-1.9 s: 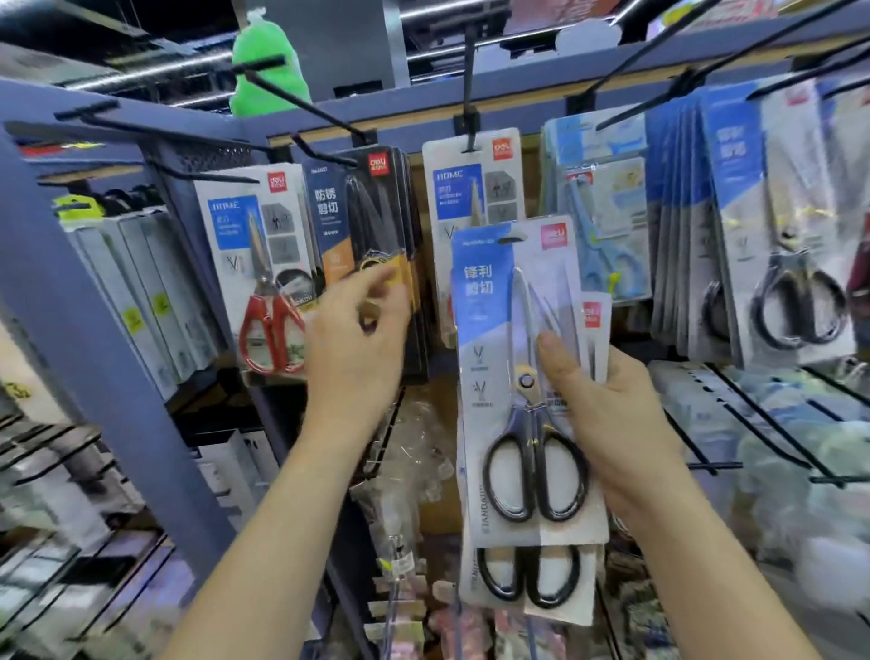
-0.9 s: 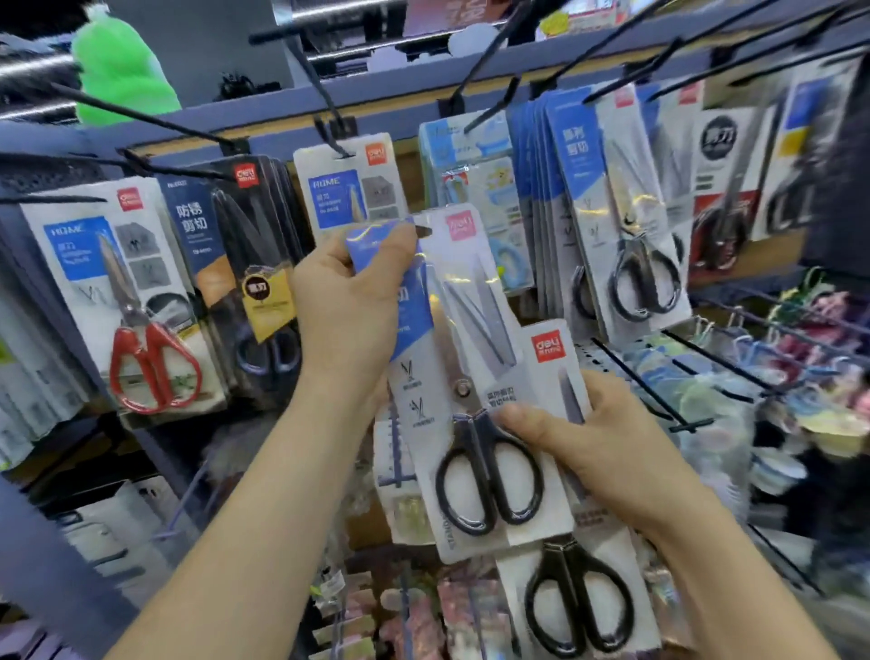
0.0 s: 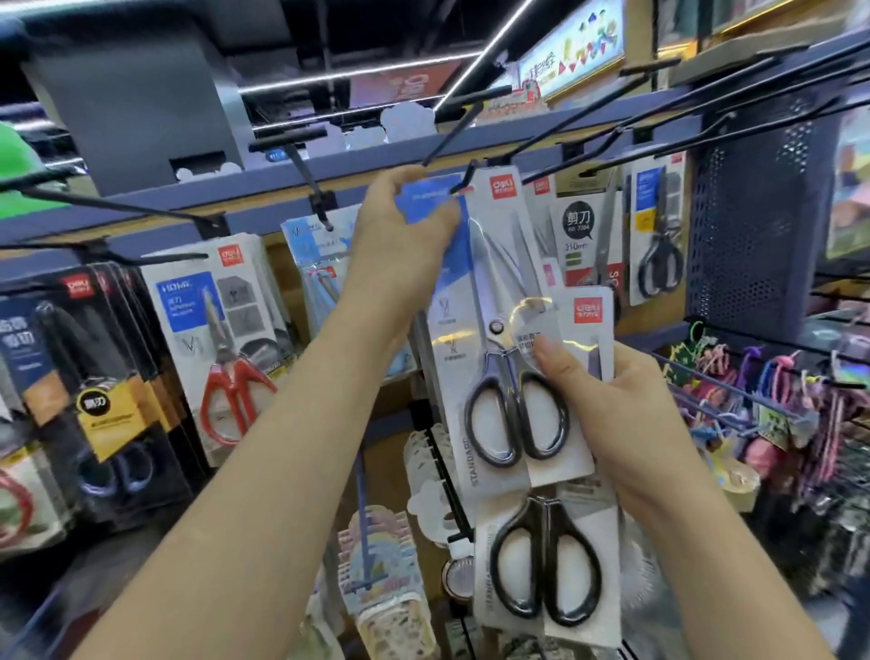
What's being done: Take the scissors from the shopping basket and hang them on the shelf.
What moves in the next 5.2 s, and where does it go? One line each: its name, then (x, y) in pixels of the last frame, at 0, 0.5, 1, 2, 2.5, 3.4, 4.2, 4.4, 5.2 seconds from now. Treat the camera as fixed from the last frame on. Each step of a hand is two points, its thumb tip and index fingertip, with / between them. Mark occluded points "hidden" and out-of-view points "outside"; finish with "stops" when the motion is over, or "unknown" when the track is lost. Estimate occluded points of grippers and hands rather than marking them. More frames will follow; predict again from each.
black-handled silver scissors pack: (495, 331) (459, 307) (459, 307) hidden hidden hidden hidden hidden hidden
black non-stick scissors pack: (551, 497) (624, 443) (603, 431) (497, 325) (490, 326) (447, 284) stops
navy-handled scissors in blue-white pack: hidden (575, 320) (560, 299) (577, 396) (577, 393) (637, 367) (599, 304) (592, 288) (541, 274)
left hand: (453, 202)/(439, 179) (440, 301)/(422, 289) (521, 330)/(507, 313) (460, 241)/(446, 220) (446, 189)/(440, 182) (591, 233)/(584, 209) (576, 142)/(560, 158) (560, 195)/(534, 137) (496, 322)/(432, 271)
right hand: (538, 340)/(523, 345) (667, 321)/(626, 351) (649, 320)/(615, 343) (549, 322)/(541, 342) (542, 333)/(548, 337) (666, 351)/(649, 309) (626, 324)/(613, 281) (610, 325)/(645, 241) (494, 318)/(506, 272)

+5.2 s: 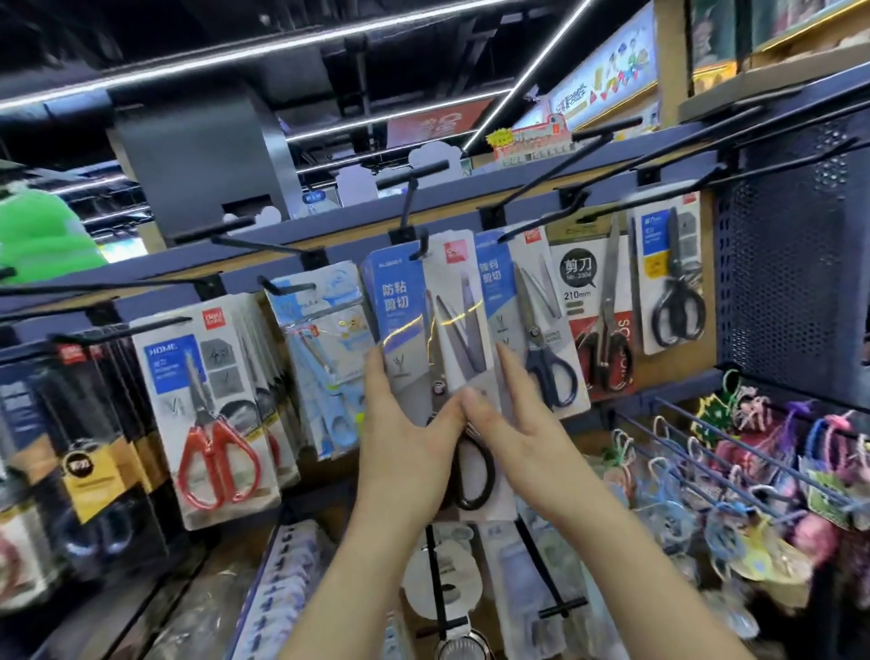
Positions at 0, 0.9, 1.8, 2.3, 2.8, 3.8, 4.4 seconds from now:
left hand: (471, 389)/(407, 333) outside outside outside outside outside outside
right hand: (460, 390)/(489, 331) outside unknown

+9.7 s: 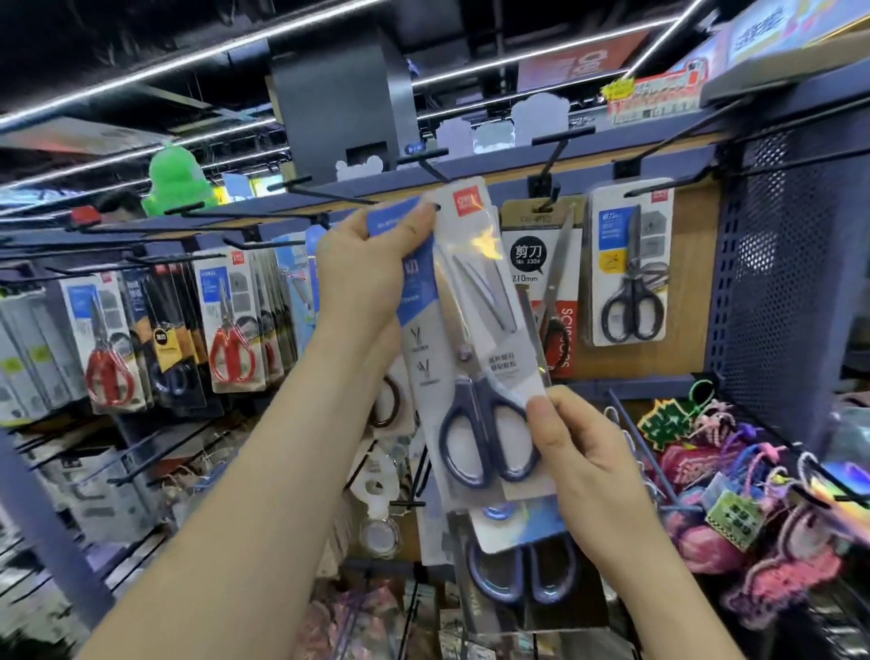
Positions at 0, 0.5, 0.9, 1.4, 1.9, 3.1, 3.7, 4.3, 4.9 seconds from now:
navy-handled scissors in blue-white pack: (465, 347) (468, 329) (462, 313) (474, 292) stops
light blue children's scissors pack: (517, 520) (493, 483) (557, 374) (574, 391) (550, 425) outside (860, 287) (740, 261) (721, 221)
scissors in black-and-orange pack: (530, 565) (504, 527) (540, 479) (574, 489) (584, 530) (858, 431) (822, 432) (848, 452) (803, 420)
left hand: (428, 214)/(424, 215) (441, 226)/(433, 222) (445, 322)/(423, 268) (462, 326)/(465, 297) (530, 418)/(521, 403) outside outside (737, 242)/(723, 199) (715, 228)/(741, 230)
right hand: (527, 393)/(509, 435) (520, 358)/(516, 410) (554, 366)/(561, 385) (586, 392)/(616, 347) (568, 436)/(577, 403) outside/(846, 397) outside/(834, 394) (840, 419)/outside (812, 407)/(863, 350)

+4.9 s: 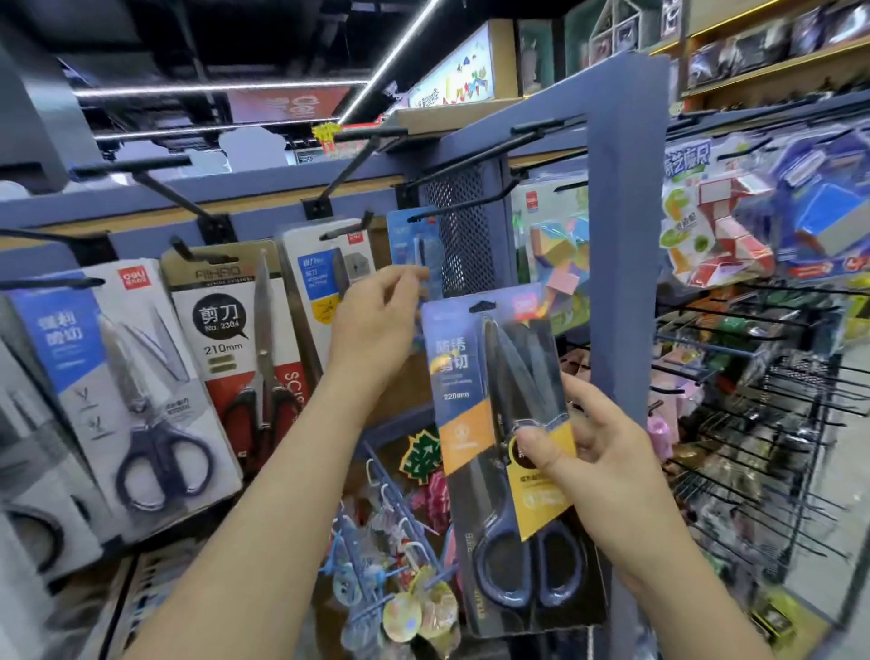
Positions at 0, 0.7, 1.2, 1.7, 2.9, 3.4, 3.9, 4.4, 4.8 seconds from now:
light blue children's scissors pack: (417, 259) (425, 283) (425, 283) (425, 283) (425, 283) (425, 283) (425, 283) hidden hidden
scissors in black-and-orange pack: (510, 460) (348, 506) outside hidden hidden outside hidden hidden hidden
left hand: (407, 270)/(429, 269) (234, 362)/(230, 372) outside unknown
right hand: (514, 435)/(533, 368) (448, 557)/(438, 512) outside unknown

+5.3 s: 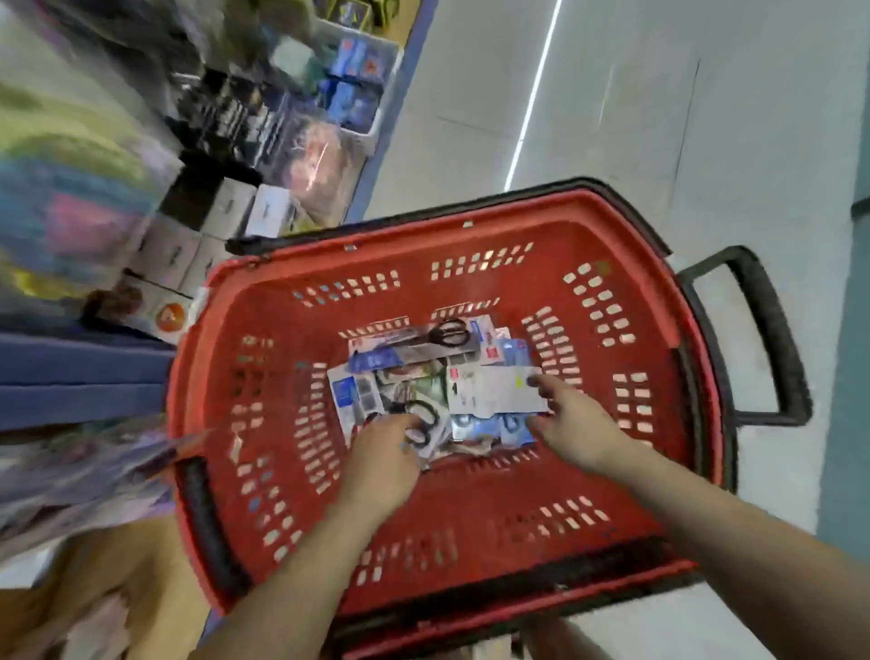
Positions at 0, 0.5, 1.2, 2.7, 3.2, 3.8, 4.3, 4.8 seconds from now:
light blue children's scissors pack: (496, 391) (483, 392) (402, 408) hidden hidden hidden hidden hidden
light blue children's scissors pack: (483, 427) (483, 427) (385, 371) hidden hidden hidden hidden hidden
light blue children's scissors pack: (514, 357) (514, 357) (483, 400) hidden hidden hidden hidden hidden
left hand: (402, 449)/(417, 421) (471, 392)/(457, 385) (383, 407)/(381, 393) unknown
right hand: (529, 422)/(529, 382) (477, 399)/(504, 371) (467, 391)/(487, 377) unknown

